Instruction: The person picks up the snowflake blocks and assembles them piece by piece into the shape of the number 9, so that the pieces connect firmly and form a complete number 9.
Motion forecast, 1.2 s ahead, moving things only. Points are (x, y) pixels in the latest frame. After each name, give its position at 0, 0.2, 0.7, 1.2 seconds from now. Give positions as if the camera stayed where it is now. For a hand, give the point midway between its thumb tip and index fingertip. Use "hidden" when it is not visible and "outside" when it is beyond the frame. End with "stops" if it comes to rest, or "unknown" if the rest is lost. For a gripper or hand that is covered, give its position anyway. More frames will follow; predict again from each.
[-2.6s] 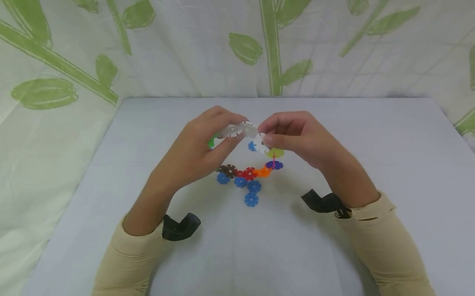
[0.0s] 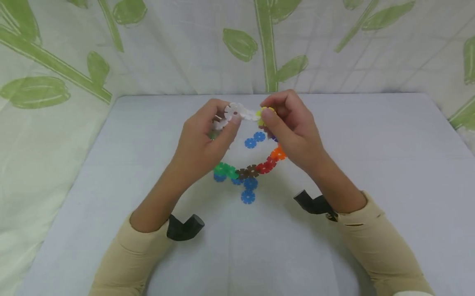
multicolored snowflake block assembly: (250, 171) (237, 161) (233, 148) (227, 130)
white snowflake block: (233, 112) (213, 99) (204, 81) (210, 59)
white snowflake block: (249, 114) (229, 101) (220, 82) (225, 67)
left hand: (233, 117) (213, 105) (197, 89) (233, 112)
right hand: (262, 111) (255, 114) (251, 121) (252, 116)

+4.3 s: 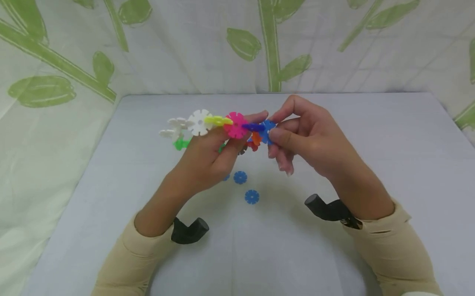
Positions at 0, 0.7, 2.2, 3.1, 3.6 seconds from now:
multicolored snowflake block assembly: (235, 127) (237, 130) (217, 111) (235, 127) (236, 127)
white snowflake block: (178, 123) (185, 122) (166, 114) (171, 121) (173, 118)
white snowflake block: (199, 123) (206, 124) (174, 122) (187, 122) (188, 120)
blue snowflake block: (268, 132) (264, 133) (240, 113) (258, 131) (258, 132)
blue snowflake block: (252, 197) (252, 197) (262, 188) (279, 131) (275, 134)
left hand: (254, 129) (252, 130) (238, 110) (257, 131) (259, 135)
right hand: (270, 133) (264, 131) (261, 190) (270, 143) (267, 143)

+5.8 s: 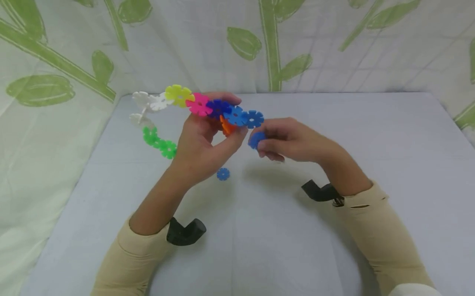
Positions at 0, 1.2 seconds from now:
right hand: (253, 147) (261, 133)

